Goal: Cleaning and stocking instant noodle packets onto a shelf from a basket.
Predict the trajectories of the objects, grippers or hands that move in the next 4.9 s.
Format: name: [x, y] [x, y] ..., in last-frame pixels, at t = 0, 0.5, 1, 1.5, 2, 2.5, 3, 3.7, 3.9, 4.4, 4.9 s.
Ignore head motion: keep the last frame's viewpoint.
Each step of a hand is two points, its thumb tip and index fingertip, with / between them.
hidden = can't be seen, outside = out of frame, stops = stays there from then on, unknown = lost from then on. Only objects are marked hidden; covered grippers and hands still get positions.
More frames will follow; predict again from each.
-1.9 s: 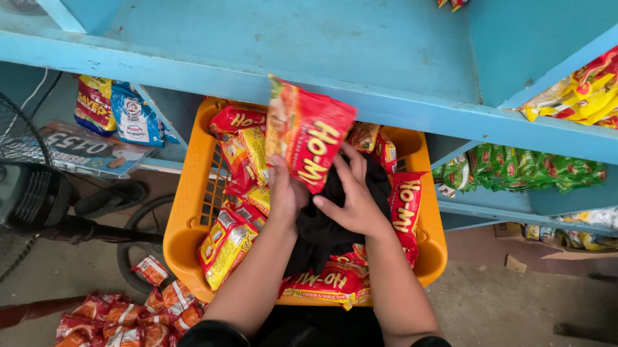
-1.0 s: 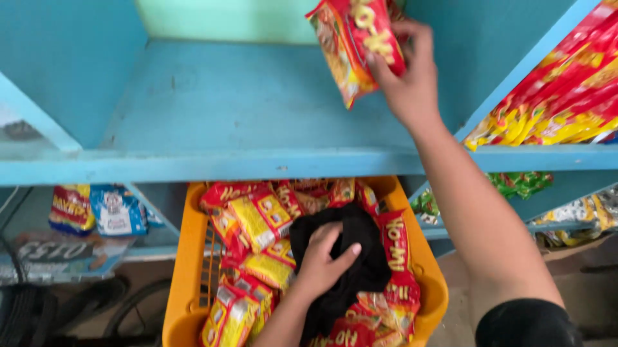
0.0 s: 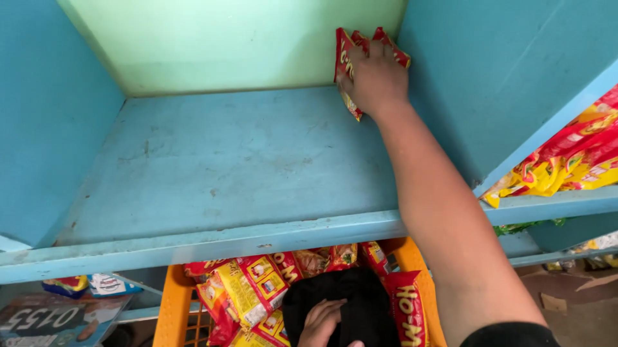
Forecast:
red Ho-Mi noodle packet: [348, 72] [348, 78] [350, 85] [356, 140] hidden hidden hidden hidden hidden hidden hidden
red Ho-Mi noodle packet: [341, 257] [341, 257] [341, 257] [341, 257] [341, 257] [352, 274] outside outside outside [324, 345] outside
black cloth: [340, 307] [333, 302] [347, 331] outside outside outside outside outside outside outside outside
left hand: [361, 344]/[349, 312] [342, 328]/[343, 312] [343, 326]/[337, 311] [308, 303]/[317, 292] [334, 323]/[336, 299] [298, 325]/[304, 314] [259, 331]/[286, 291] [283, 340]/[286, 295] outside/[289, 295] [287, 340]/[303, 286] [281, 331]/[297, 285]
right hand: [345, 74]/[358, 49] [358, 97]/[351, 54] [349, 67]/[350, 50] outside/[317, 309] [408, 308]/[391, 293] [377, 289]/[368, 275] outside outside outside outside outside

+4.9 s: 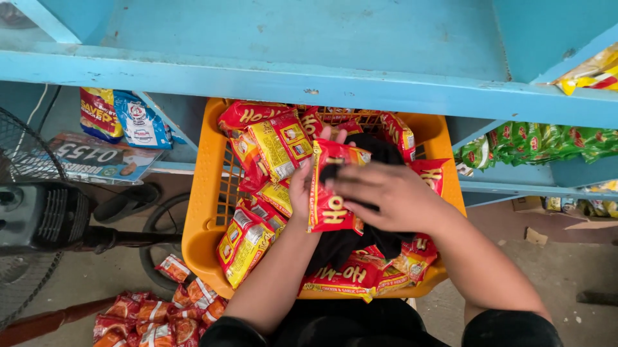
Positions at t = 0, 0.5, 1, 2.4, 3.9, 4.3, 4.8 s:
red Ho-Mi noodle packet: [337, 187] [339, 189] [341, 180] [335, 184] [349, 207] [343, 200] [339, 192]
black cloth: [369, 207] [373, 211] [368, 202] [358, 207] [383, 203] [375, 213] [387, 214]
left hand: [306, 161]/[326, 129] [312, 161]/[335, 132] [319, 158]/[337, 133] [302, 148]/[340, 135] [342, 213]/[358, 173] [339, 201]/[353, 145] [321, 198]/[335, 134]
right hand: [346, 205]/[334, 189] [362, 195]/[343, 193] [356, 222]/[327, 228] [329, 203]/[314, 180] [362, 164]/[350, 145] [349, 204]/[338, 188] [370, 168]/[365, 159]

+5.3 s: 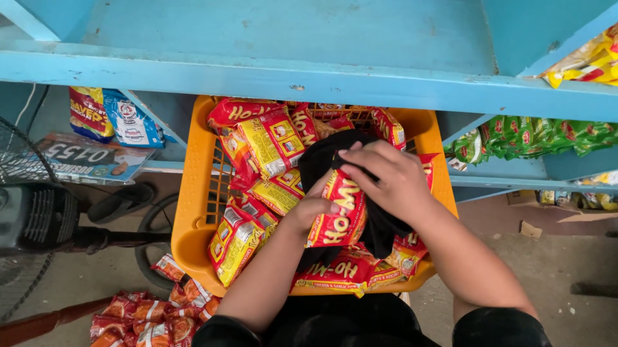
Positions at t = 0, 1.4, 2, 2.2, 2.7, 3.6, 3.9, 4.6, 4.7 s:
red Ho-Mi noodle packet: [339, 207] [327, 190] [328, 192] [343, 179] [346, 169] [334, 163] [309, 151] stops
black cloth: [373, 204] [384, 198] [385, 203] [387, 202] [392, 198] [374, 206] [358, 209] stops
left hand: [332, 211]/[352, 160] [298, 194]/[318, 128] [306, 199]/[326, 131] [323, 185]/[323, 135] [338, 185]/[333, 159] [336, 173]/[323, 152] [306, 157]/[299, 148] [313, 158]/[302, 143] [318, 160]/[305, 143]
right hand: [349, 168]/[345, 158] [378, 145]/[375, 129] [369, 164]/[371, 160] [377, 147]/[388, 147] [405, 128]/[423, 121] [370, 148]/[367, 137] [361, 162]/[361, 154] [358, 175]/[361, 161] [356, 173]/[360, 158]

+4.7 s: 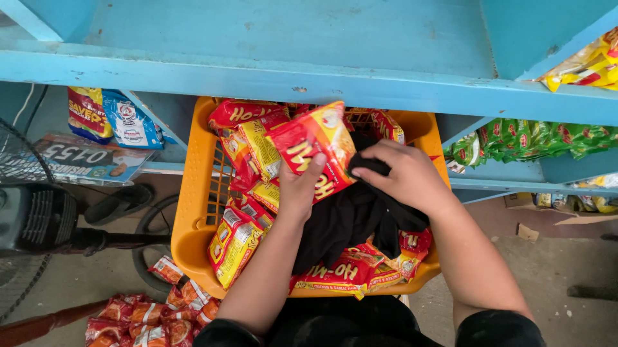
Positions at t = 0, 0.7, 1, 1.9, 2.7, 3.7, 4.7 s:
red Ho-Mi noodle packet: [315, 152] [339, 162] [346, 166] [344, 164] [316, 144] [309, 149] [313, 150]
left hand: [322, 160]/[310, 142] [330, 162]/[328, 148] [314, 149]/[330, 139] [303, 156]/[331, 141] [297, 142]/[302, 142] [289, 143]/[301, 146] [290, 143]/[304, 143]
right hand: [361, 173]/[365, 159] [358, 165]/[357, 155] [350, 179]/[349, 173] [348, 171]/[348, 158] [322, 195]/[318, 190] [360, 162]/[363, 152] [362, 166]/[370, 160]

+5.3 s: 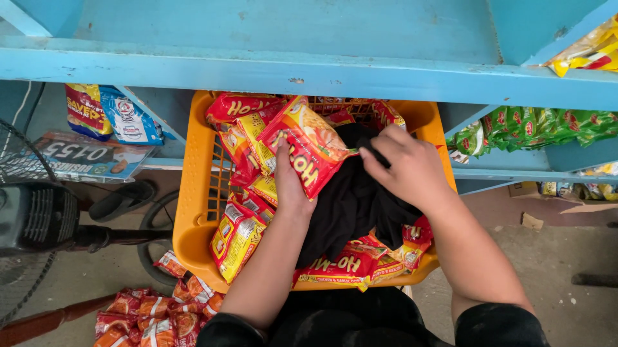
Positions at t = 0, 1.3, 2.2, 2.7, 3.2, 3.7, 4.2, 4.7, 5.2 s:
red Ho-Mi noodle packet: [306, 146] [306, 138] [332, 163] [337, 167] [336, 166] [333, 166] [340, 158] [335, 166] [340, 167]
black cloth: [355, 198] [360, 196] [358, 204] [358, 203] [370, 198] [359, 204] [369, 197] [356, 204] [359, 203]
left hand: [281, 142]/[297, 140] [279, 143]/[305, 126] [367, 185]/[350, 145] [364, 178]/[342, 155] [362, 177]/[341, 155] [364, 173]/[344, 155] [346, 165]/[328, 147] [351, 171]/[338, 160] [354, 174]/[348, 161]
right hand: [365, 152]/[373, 149] [359, 138]/[358, 132] [372, 176]/[369, 164] [370, 163]/[378, 163] [397, 151]/[399, 128] [359, 165]/[352, 153] [415, 135]/[402, 112] [357, 173]/[349, 148] [360, 165]/[359, 157]

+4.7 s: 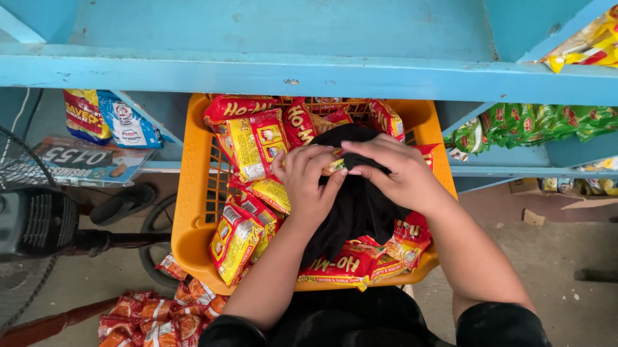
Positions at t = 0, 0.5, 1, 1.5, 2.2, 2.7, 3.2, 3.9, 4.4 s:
left hand: [350, 168]/[336, 157] [353, 171]/[346, 158] [340, 166]/[338, 160] [340, 172]/[346, 160] [327, 157]/[320, 154] [325, 162]/[324, 160] [338, 164]/[337, 160] [318, 157]/[317, 153] [316, 154]/[315, 152]
right hand: [356, 169]/[347, 144] [359, 162]/[358, 154] [369, 155]/[354, 126] [356, 171]/[351, 152] [365, 153]/[368, 130] [359, 159]/[353, 144] [354, 164]/[348, 147] [372, 152]/[360, 136] [371, 150]/[360, 137]

